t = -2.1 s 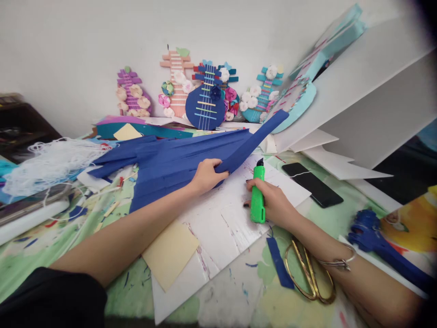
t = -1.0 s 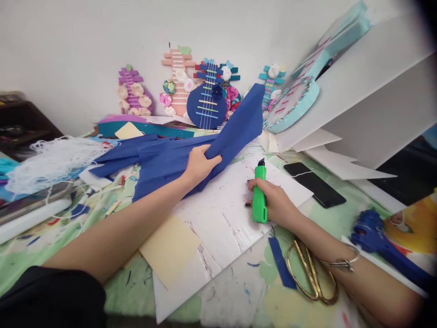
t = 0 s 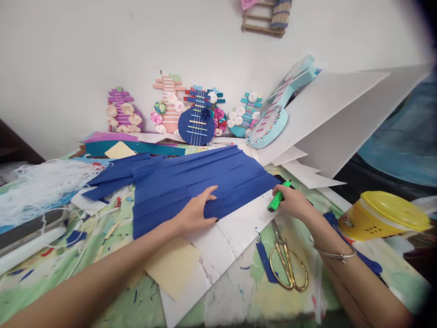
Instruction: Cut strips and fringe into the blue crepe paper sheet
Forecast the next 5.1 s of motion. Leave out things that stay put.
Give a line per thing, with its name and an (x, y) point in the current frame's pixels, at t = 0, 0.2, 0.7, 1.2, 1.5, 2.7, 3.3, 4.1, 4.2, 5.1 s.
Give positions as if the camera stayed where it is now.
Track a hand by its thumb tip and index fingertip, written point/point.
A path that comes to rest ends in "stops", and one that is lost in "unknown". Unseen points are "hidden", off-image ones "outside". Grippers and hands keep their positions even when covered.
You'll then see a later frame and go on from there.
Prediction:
blue crepe paper sheet: (195, 180) (194, 178) (192, 181) (197, 188) (196, 190) (195, 184) stops
green utility knife: (279, 196) (289, 201) (294, 208) stops
gold-handled scissors: (283, 252) (283, 252) (283, 252) (286, 254) (294, 265) hidden (235, 255) (238, 261) stops
left hand: (214, 218)/(218, 188) (215, 228)/(222, 199) (205, 219)/(213, 204) (214, 251)/(221, 257) (212, 250)/(221, 249) (217, 257)/(224, 250) (216, 260)/(225, 254) stops
right hand: (283, 203)/(274, 197) (297, 204)/(283, 201) (291, 251)/(293, 250) (299, 278)/(292, 248) (298, 285)/(289, 254) unknown

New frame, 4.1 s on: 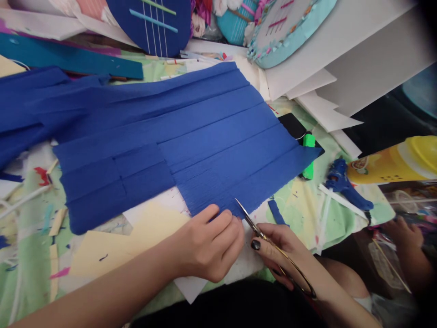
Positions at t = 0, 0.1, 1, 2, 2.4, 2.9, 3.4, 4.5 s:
gold-handled scissors: (269, 245) (269, 245) (268, 244) (268, 245) (268, 245) (268, 244) (266, 238) (259, 228)
right hand: (249, 244)/(262, 253) (247, 244)/(260, 252) (245, 242)/(260, 252) (244, 240)/(261, 255) (244, 239)/(258, 255) (246, 245)/(263, 258) (252, 237)/(261, 254) (240, 225)/(255, 242)

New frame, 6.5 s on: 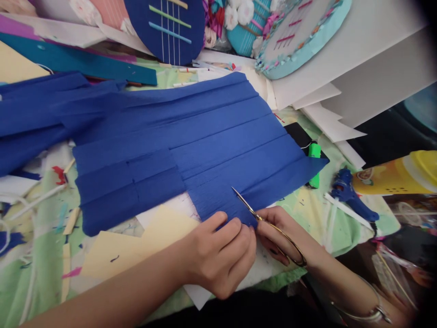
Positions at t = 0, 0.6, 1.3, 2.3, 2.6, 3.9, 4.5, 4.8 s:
right hand: (252, 226)/(262, 239) (253, 232)/(262, 239) (250, 230)/(260, 239) (247, 227)/(258, 239) (253, 230)/(266, 239) (249, 224)/(260, 232) (246, 222)/(254, 231) (245, 222)/(255, 232)

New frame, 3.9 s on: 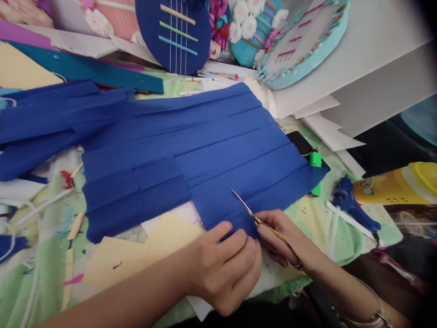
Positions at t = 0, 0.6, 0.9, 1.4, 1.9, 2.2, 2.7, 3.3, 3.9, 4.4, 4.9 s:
gold-handled scissors: (262, 225) (262, 225) (262, 225) (261, 225) (261, 226) (262, 225) (259, 222) (257, 221) (267, 228) (266, 232) (264, 234)
right hand: (252, 233)/(264, 240) (249, 230)/(257, 240) (248, 229)/(258, 240) (246, 229)/(255, 242) (242, 229)/(257, 242) (250, 230)/(265, 239) (248, 226)/(262, 235) (248, 227)/(262, 237) (255, 228)/(266, 246) (250, 240)/(256, 245) (247, 254)/(239, 238)

